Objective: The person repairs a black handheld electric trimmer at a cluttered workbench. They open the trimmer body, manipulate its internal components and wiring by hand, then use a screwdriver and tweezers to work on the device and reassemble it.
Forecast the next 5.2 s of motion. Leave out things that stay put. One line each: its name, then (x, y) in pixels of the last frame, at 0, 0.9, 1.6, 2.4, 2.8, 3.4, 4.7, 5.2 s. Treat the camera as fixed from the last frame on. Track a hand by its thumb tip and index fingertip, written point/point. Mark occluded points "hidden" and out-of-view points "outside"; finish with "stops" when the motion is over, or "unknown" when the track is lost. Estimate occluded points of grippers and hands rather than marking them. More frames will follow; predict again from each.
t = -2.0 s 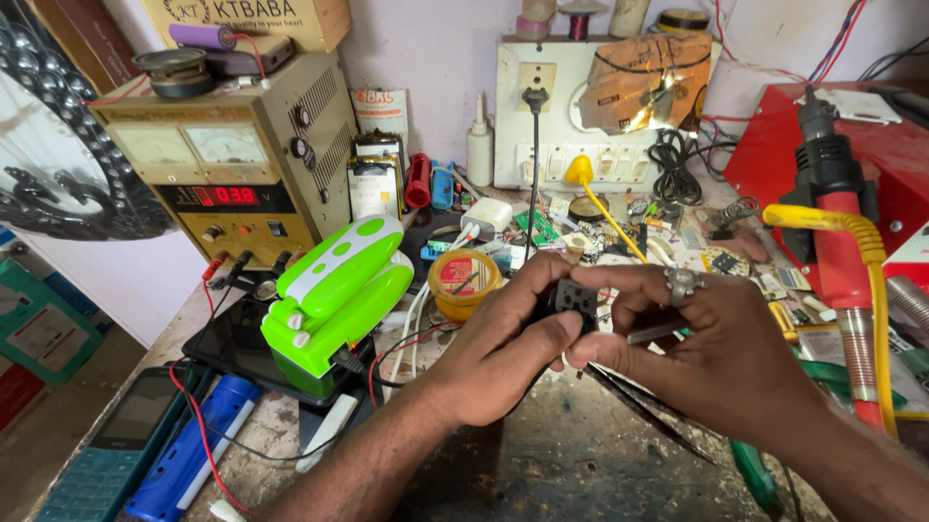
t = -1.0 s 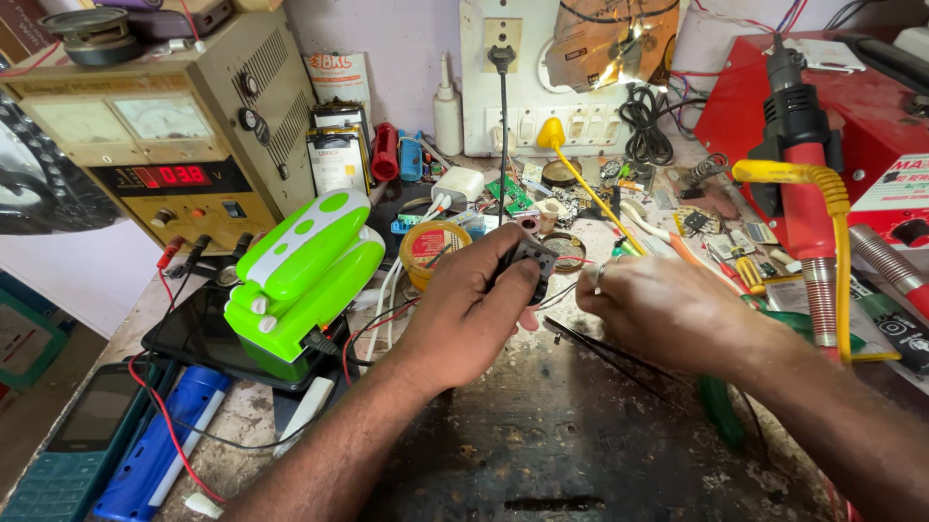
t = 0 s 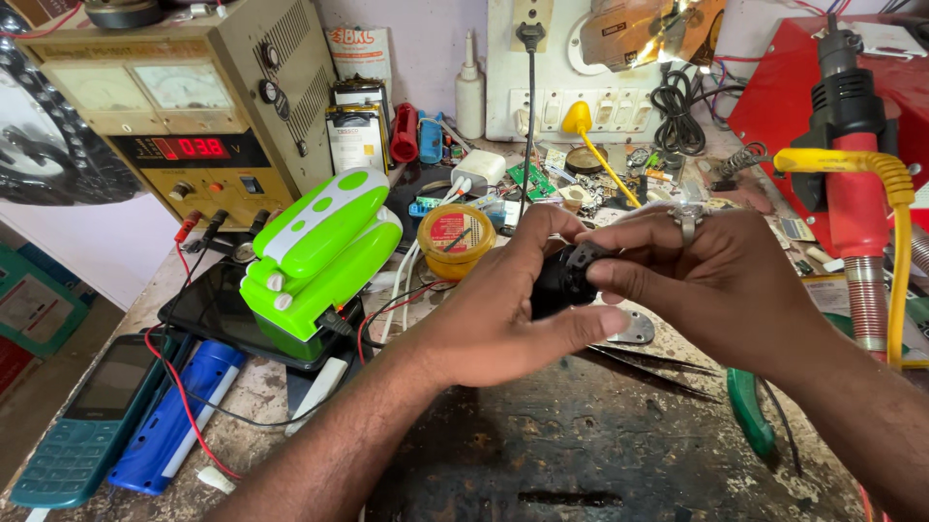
black electric trimmer body: (559, 284) (554, 269) (552, 267) (568, 247) (570, 246) (558, 253) (609, 264) (424, 293)
small dark cutter blade piece: (586, 261) (607, 240) hidden hidden hidden hidden hidden hidden
left hand: (601, 309)/(575, 233) (580, 293)/(559, 220) (566, 290)/(543, 222) (568, 282)/(579, 203) (574, 285)/(581, 206) (587, 272)/(583, 215) (590, 280)/(587, 195) (591, 271)/(607, 203)
right hand: (613, 276)/(594, 253) (623, 251)/(598, 246) (585, 272)/(578, 270) (603, 270)/(610, 250) (605, 275)/(611, 257) (608, 287)/(596, 258) (650, 259)/(650, 249) (648, 265)/(649, 252)

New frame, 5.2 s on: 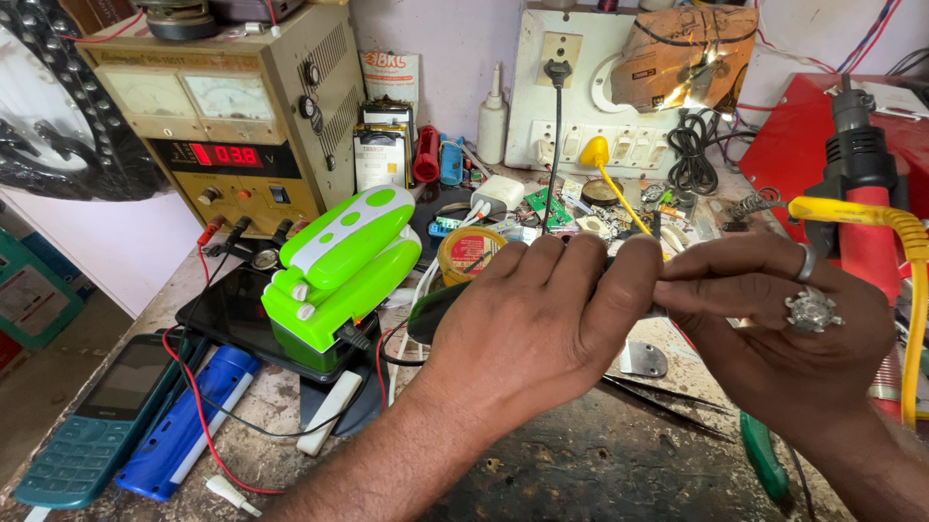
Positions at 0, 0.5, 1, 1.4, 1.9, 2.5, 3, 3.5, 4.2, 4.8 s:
black electric trimmer body: (443, 312) (440, 300) (596, 315) (592, 323) (578, 312) (578, 307) (547, 286) (549, 282) (571, 290) (592, 295)
silver metal blade plate: (643, 360) (643, 360) (643, 360) (643, 360) (643, 360) (643, 360) (643, 360) (630, 357) (616, 283) (623, 289)
small dark cutter blade piece: hidden hidden (613, 297) (605, 308) (592, 298) (584, 292) (560, 266) (562, 267) hidden hidden
left hand: (609, 301)/(630, 237) (611, 305)/(633, 242) (608, 340)/(604, 244) (605, 352)/(609, 253) (580, 332)/(592, 243) (574, 319)/(598, 279) (554, 284)/(564, 259) (553, 288)/(561, 257) (583, 308)/(595, 259) (600, 317)/(604, 261)
right hand: (664, 299)/(667, 287) (666, 298)/(674, 293) (643, 314)/(640, 298) (632, 322)/(617, 296) (613, 313)/(618, 303) (609, 294)/(654, 254) (635, 265)/(634, 256) (631, 367)/(634, 341) (631, 284)/(621, 257) (638, 292)/(629, 267)

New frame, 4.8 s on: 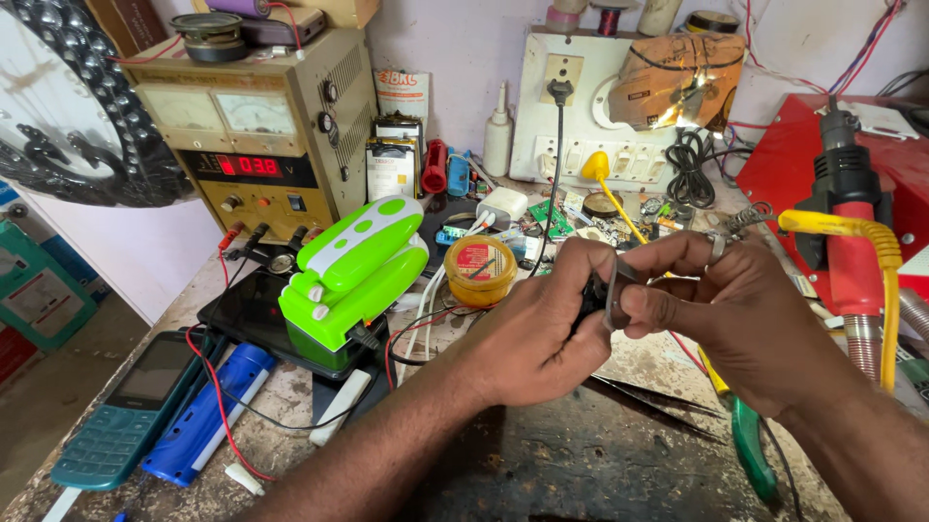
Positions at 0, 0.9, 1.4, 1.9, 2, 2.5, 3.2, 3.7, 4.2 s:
black electric trimmer body: (591, 302) (580, 296) (587, 300) (580, 327) (561, 347) (554, 361) (549, 350) (541, 337) (546, 346)
silver metal blade plate: (618, 294) (644, 292) (639, 306) hidden hidden hidden (676, 248) (669, 247) (683, 253)
small dark cutter blade piece: hidden (589, 283) (597, 284) (590, 274) (592, 273) (598, 288) (597, 269) (580, 260) (588, 270)
left hand: (598, 323)/(602, 269) (582, 304)/(590, 269) (593, 315)/(602, 243) (583, 286)/(607, 256) (595, 292)/(616, 261) (598, 300)/(608, 249) (578, 279)/(585, 255) (567, 270)/(567, 250) (578, 286)/(582, 262)
right hand: (636, 300)/(628, 276) (645, 258)/(613, 259) (622, 300)/(621, 287) (609, 311)/(607, 294) (617, 308)/(612, 291) (631, 313)/(626, 294) (673, 282)/(653, 206) (669, 278)/(651, 206) (656, 298)/(651, 220)

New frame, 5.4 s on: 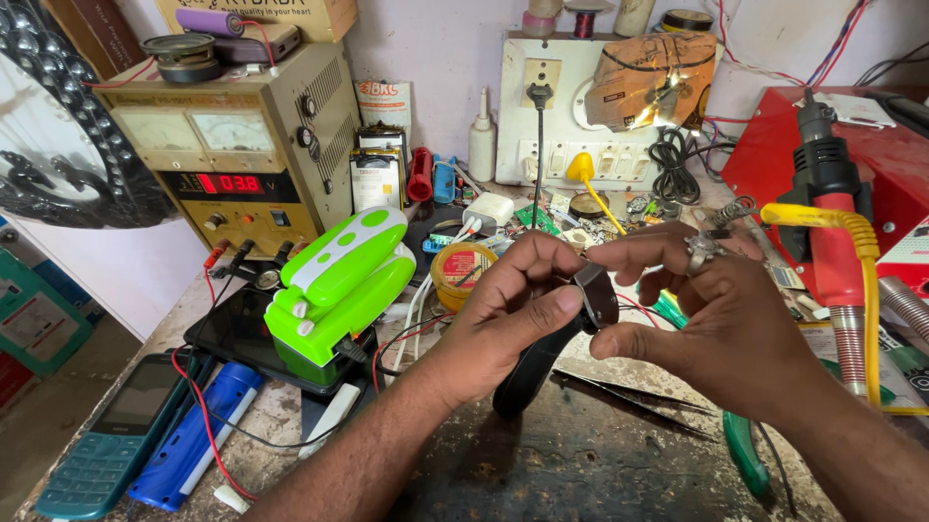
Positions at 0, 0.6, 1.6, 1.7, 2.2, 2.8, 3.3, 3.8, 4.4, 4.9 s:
black electric trimmer body: (537, 357) (537, 357) (535, 365) (534, 366) (524, 376) (525, 380) (522, 380) (517, 385) (521, 392) (533, 348)
silver metal blade plate: (597, 296) (597, 302) (593, 311) (593, 312) (586, 327) (588, 336) (586, 334) (591, 333) (574, 327) (572, 342)
left hand: (570, 296)/(579, 274) (569, 299)/(576, 280) (569, 309)/(573, 290) (567, 312)/(573, 291) (563, 321)/(561, 304) (563, 327)/(560, 307) (558, 326)/(560, 308) (572, 347)/(567, 290) (564, 329)/(567, 283) (553, 360)/(576, 270)
right hand: (599, 345)/(608, 290) (596, 365)/(597, 284) (583, 373)/(590, 285) (587, 378)/(600, 290) (582, 386)/(597, 291) (582, 399)/(590, 300) (577, 400)/(591, 303) (587, 392)/(594, 301) (561, 391)/(572, 290) (568, 399)/(571, 303)

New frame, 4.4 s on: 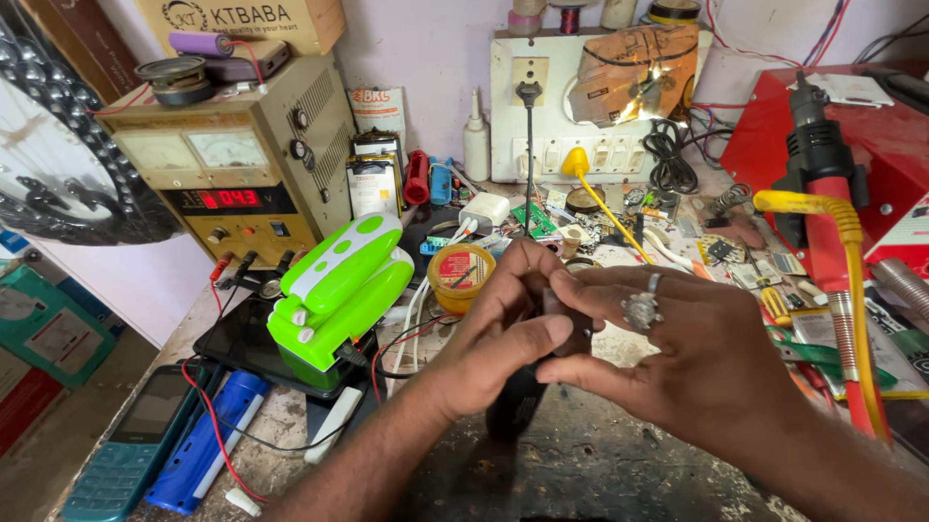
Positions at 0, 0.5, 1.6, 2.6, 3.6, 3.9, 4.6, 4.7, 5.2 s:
black electric trimmer body: (520, 389) (529, 346) (540, 382) (469, 327) (497, 340) (508, 341) (535, 355) (538, 356) (535, 385)
silver metal blade plate: (569, 323) (566, 338) (563, 376) (574, 349) (501, 299) (518, 299) (534, 290) (534, 288) (530, 295)
left hand: (559, 325)/(562, 280) (549, 357)/(569, 267) (577, 389)/(575, 379) (568, 356)/(536, 318) (508, 306)/(514, 329) (527, 305)/(537, 321) (544, 292)/(557, 325) (544, 289)/(560, 319) (531, 292)/(559, 319)
right hand: (558, 387)/(564, 287) (565, 394)/(562, 300) (568, 422)/(566, 341) (614, 346)/(596, 318) (613, 292)/(611, 284) (583, 313)/(575, 300) (580, 302)/(574, 288) (575, 303)/(572, 287) (565, 322)/(570, 306)

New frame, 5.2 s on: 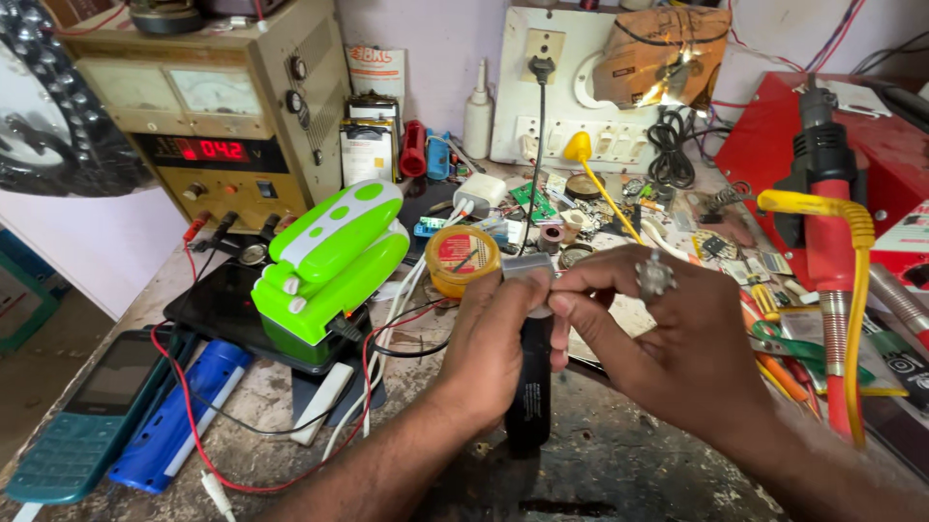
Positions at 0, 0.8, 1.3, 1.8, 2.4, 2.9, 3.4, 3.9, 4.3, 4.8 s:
black electric trimmer body: (530, 370) (526, 373) (533, 372) (542, 378) (545, 382) (547, 381) (551, 387) (553, 383) (554, 387) (544, 382)
silver metal blade plate: (530, 278) (523, 278) (535, 279) (550, 285) (558, 284) (561, 285) (573, 291) (571, 290) (576, 293) (564, 291)
green-handled screwdriver: hidden (659, 289) (655, 246) (731, 216) (694, 224) (700, 231) (708, 227) (702, 238) (704, 235) (683, 240)
left hand: (532, 275)/(557, 305) (525, 276)/(551, 307) (538, 275)/(562, 309) (555, 280)/(576, 318) (563, 280)/(579, 322) (571, 282)/(583, 324) (582, 288)/(591, 332) (580, 287)/(588, 331) (584, 295)/(590, 339) (576, 292)/(583, 336)
right hand: (567, 308)/(573, 291) (653, 271)/(660, 259) (649, 255)/(662, 235) (764, 208)/(814, 126) (716, 229)/(756, 138) (708, 249)/(764, 161) (679, 256)/(731, 156) (721, 247)/(705, 149) (703, 246)/(682, 156) (711, 255)/(675, 170)

